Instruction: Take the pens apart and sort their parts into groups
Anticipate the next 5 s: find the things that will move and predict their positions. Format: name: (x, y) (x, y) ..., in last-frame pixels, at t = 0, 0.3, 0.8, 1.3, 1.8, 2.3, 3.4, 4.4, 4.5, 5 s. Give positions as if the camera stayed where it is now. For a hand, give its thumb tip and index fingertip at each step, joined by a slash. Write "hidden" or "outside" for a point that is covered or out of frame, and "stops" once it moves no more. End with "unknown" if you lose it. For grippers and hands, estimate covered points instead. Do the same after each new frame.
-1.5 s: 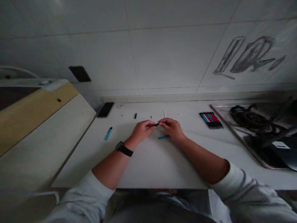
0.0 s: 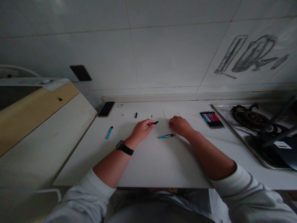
blue pen barrel with black clip: (165, 136) (165, 136) (165, 136) (165, 136) (165, 136) (162, 137) (169, 117) (163, 124) stops
black pen grip section: (155, 123) (154, 123) (155, 123) (156, 124) (157, 126) (147, 116) (152, 120) (156, 125) stops
white ink refill: (167, 119) (168, 120) (168, 123) (162, 124) (155, 117) (148, 110) (158, 119) hidden hidden hidden
left hand: (154, 126)/(155, 124) (152, 125)/(153, 123) (152, 125)/(153, 123) (154, 126)/(154, 125) (156, 128)/(156, 127) (147, 119)/(148, 119) (150, 122)/(151, 121) (153, 124)/(154, 127) (153, 124)/(154, 127) (152, 122)/(152, 126)
right hand: (171, 126)/(170, 126) (170, 123)/(168, 124) (165, 122)/(163, 122) (164, 123)/(162, 124) (160, 130)/(155, 124) (164, 135)/(161, 134) (168, 118)/(166, 118) (163, 125)/(162, 125) stops

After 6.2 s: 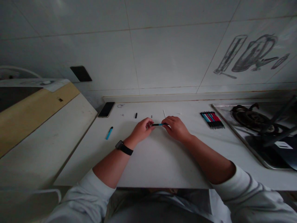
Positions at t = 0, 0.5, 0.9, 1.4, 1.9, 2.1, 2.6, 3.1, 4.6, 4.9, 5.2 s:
blue pen barrel with black clip: (162, 125) (162, 125) (162, 125) (162, 125) (161, 125) (161, 125) (164, 120) (175, 116) (187, 110) (205, 111) (203, 116)
black pen grip section: (155, 125) (156, 125) (156, 125) (156, 125) (155, 125) (155, 125) (159, 126) (176, 127) (186, 120) (206, 119) (208, 125)
left hand: (154, 127)/(154, 125) (154, 125)/(153, 125) (154, 126)/(153, 127) (154, 127)/(153, 126) (154, 126)/(154, 127) (154, 126)/(154, 127) (156, 126)/(156, 128) stops
right hand: (164, 125)/(162, 125) (164, 125)/(162, 125) (163, 125)/(162, 125) (163, 125)/(161, 126) (163, 126)/(160, 125) (162, 127)/(160, 126) (168, 116)/(169, 117) (174, 111)/(175, 107) (188, 104)/(189, 101) (203, 104)/(204, 101) (202, 113)/(202, 112)

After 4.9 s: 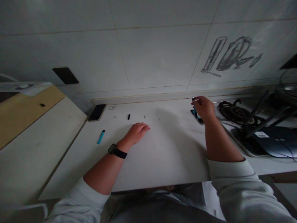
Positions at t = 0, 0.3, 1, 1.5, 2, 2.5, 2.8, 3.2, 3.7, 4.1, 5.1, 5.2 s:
blue pen barrel with black clip: (194, 108) (194, 113) hidden hidden (193, 115) stops
black pen grip section: (196, 116) (198, 121) hidden hidden (198, 122) stops
blue pen barrel with black clip: (101, 137) (101, 137) (101, 137) (101, 137) (101, 137) (103, 131) (138, 126) (146, 129) (145, 125) (149, 128) (145, 126) (145, 126)
left hand: (148, 127)/(150, 130) (148, 126)/(150, 130) (148, 127)/(150, 130) (149, 129)/(151, 129) (135, 124)/(136, 122) (110, 130)/(105, 131) (138, 127)/(141, 127) (149, 131)/(149, 128) (146, 126)/(145, 122) (150, 130)/(150, 127) (147, 128)/(148, 126) (147, 128)/(148, 126)
right hand: (193, 102)/(194, 99) (192, 110)/(192, 109) (192, 112)/(192, 111) (184, 104)/(183, 104) (159, 131)/(157, 133) (158, 130)/(157, 132) (157, 129)/(154, 128) (153, 132)/(151, 132) (155, 131)/(153, 130) (151, 135)/(151, 135) (172, 112)/(172, 111) (168, 113)/(166, 112)

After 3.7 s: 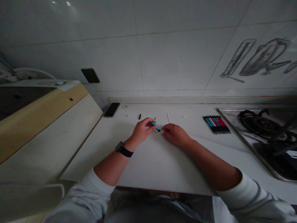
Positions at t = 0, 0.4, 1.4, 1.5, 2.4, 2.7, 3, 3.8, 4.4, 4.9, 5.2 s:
blue pen barrel with black clip: (156, 126) (159, 130) (155, 127) (155, 127) (157, 131) (156, 129) (159, 130) (165, 138) (168, 143) stops
small white plastic pen part: (183, 116) (183, 116) (183, 116) (178, 116) (161, 129) hidden hidden hidden hidden hidden hidden
silver pen tip cone: (127, 115) (127, 115) (127, 115) (127, 115) (127, 115) (127, 115) (127, 115) hidden hidden (129, 116) (137, 115)
left hand: (156, 127)/(155, 123) (160, 132)/(160, 129) (157, 129)/(158, 128) (157, 130)/(158, 128) (159, 134)/(159, 132) (158, 129)/(157, 128) (158, 131)/(157, 129) (129, 115)/(128, 109) (128, 118)/(129, 118) (128, 118)/(128, 116) (132, 119)/(133, 114)
right hand: (164, 134)/(162, 132) (160, 138)/(160, 137) (184, 116)/(183, 115) (179, 117)/(178, 116) (161, 131)/(159, 130) (161, 132)/(159, 128) (161, 134)/(158, 130) (169, 141)/(166, 140) (168, 141)/(167, 138) (167, 137)/(167, 136) (167, 135)/(167, 135)

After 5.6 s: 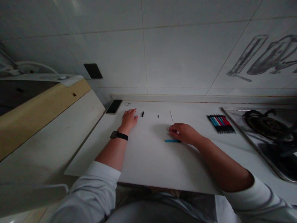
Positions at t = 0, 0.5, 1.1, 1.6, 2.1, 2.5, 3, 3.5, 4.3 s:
silver pen tip cone: (140, 113) (140, 115) (140, 116) (139, 115) (137, 112) (140, 112) (153, 114) (158, 121) (161, 123)
black pen grip section: (142, 114) (142, 114) (142, 114) (142, 114) (143, 115) (154, 116) (167, 120) (168, 122) (166, 123)
left hand: (137, 116)/(137, 110) (135, 116)/(135, 114) (138, 117)/(140, 116) (137, 114)/(138, 114) (137, 114)/(138, 113) (139, 114)/(141, 113) (152, 115)/(152, 114) (158, 123)/(157, 121) (161, 123)/(160, 125)
right hand: (170, 133)/(170, 133) (170, 133)/(170, 133) (170, 133)/(170, 134) (166, 126)/(163, 124) (144, 114)/(143, 114) (156, 117)/(154, 116) (170, 122)/(167, 121) (171, 123)/(169, 121) (170, 124)/(168, 123)

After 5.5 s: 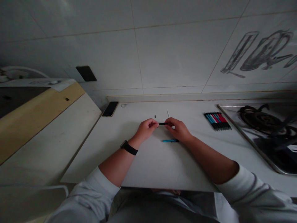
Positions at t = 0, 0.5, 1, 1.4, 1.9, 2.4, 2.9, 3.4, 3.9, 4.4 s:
black pen grip section: (162, 124) (162, 124) (159, 127) (150, 114) (152, 115) (159, 122) stops
small metal spring: (155, 116) (155, 116) (155, 116) (155, 116) (157, 116) (164, 121) (163, 122) hidden hidden hidden
left hand: (158, 124)/(158, 126) (158, 125)/(157, 127) (160, 128)/(160, 128) (149, 117)/(151, 117) (151, 118)/(152, 119) (157, 125)/(157, 123) (159, 127)/(159, 125) stops
right hand: (166, 126)/(165, 124) (165, 126)/(165, 127) (164, 126)/(163, 127) (161, 116)/(158, 116) (158, 117)/(158, 117) (166, 122)/(164, 121) (164, 121)/(164, 121) (165, 122)/(162, 121) (175, 121)/(168, 120) (170, 126)/(168, 127)

